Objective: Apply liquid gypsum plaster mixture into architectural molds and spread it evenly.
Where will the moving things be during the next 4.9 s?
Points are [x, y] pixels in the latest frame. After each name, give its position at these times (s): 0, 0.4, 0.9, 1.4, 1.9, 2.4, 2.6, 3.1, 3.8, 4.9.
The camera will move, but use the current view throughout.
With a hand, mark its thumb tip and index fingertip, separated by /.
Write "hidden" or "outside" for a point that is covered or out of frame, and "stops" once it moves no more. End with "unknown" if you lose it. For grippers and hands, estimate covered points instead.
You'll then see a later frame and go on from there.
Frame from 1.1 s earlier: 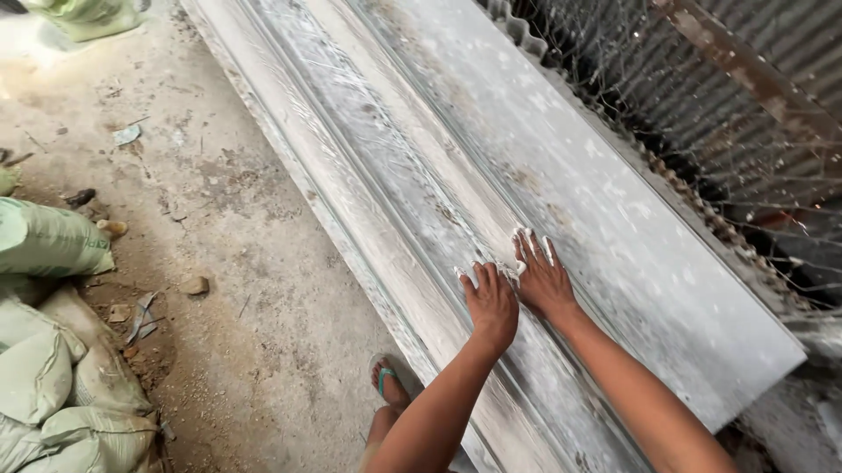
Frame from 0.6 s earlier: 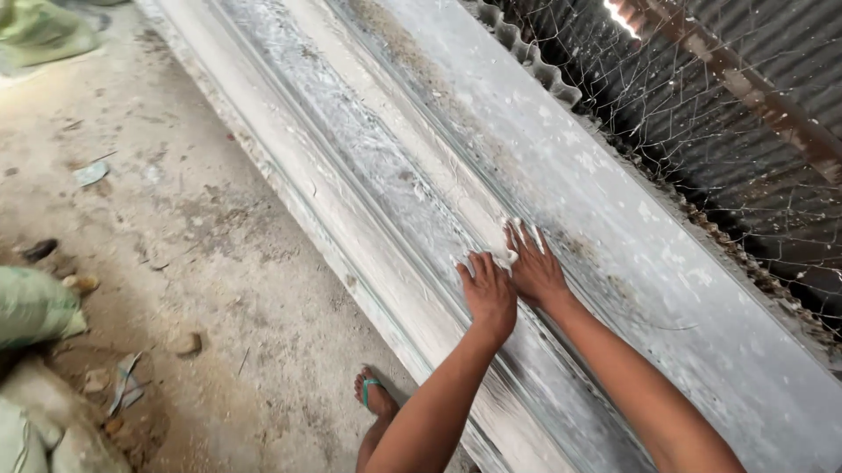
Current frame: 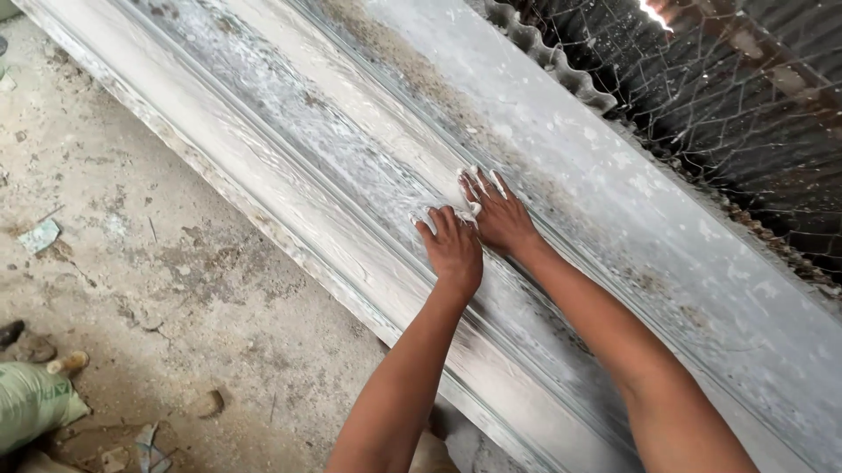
left hand: [468, 244]/[459, 226] [384, 154]/[378, 146] [266, 39]/[263, 39] outside outside outside outside outside outside outside
right hand: [468, 221]/[462, 177] [385, 143]/[379, 100] [272, 26]/outside outside outside outside outside [297, 51]/[309, 65] outside [307, 65]/[345, 50]

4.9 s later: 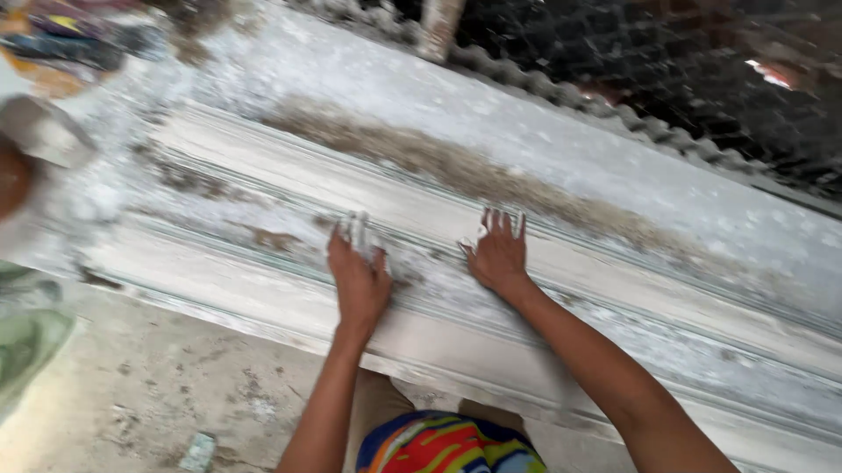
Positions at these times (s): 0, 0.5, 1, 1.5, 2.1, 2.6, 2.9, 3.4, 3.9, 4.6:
left hand: [378, 250]/[358, 218] [604, 392]/[588, 366] outside/[774, 472] outside outside outside outside outside outside outside
right hand: [462, 242]/[489, 208] [650, 308]/[669, 269] [788, 354]/[810, 325] outside outside outside outside outside outside [781, 352]/[787, 315]

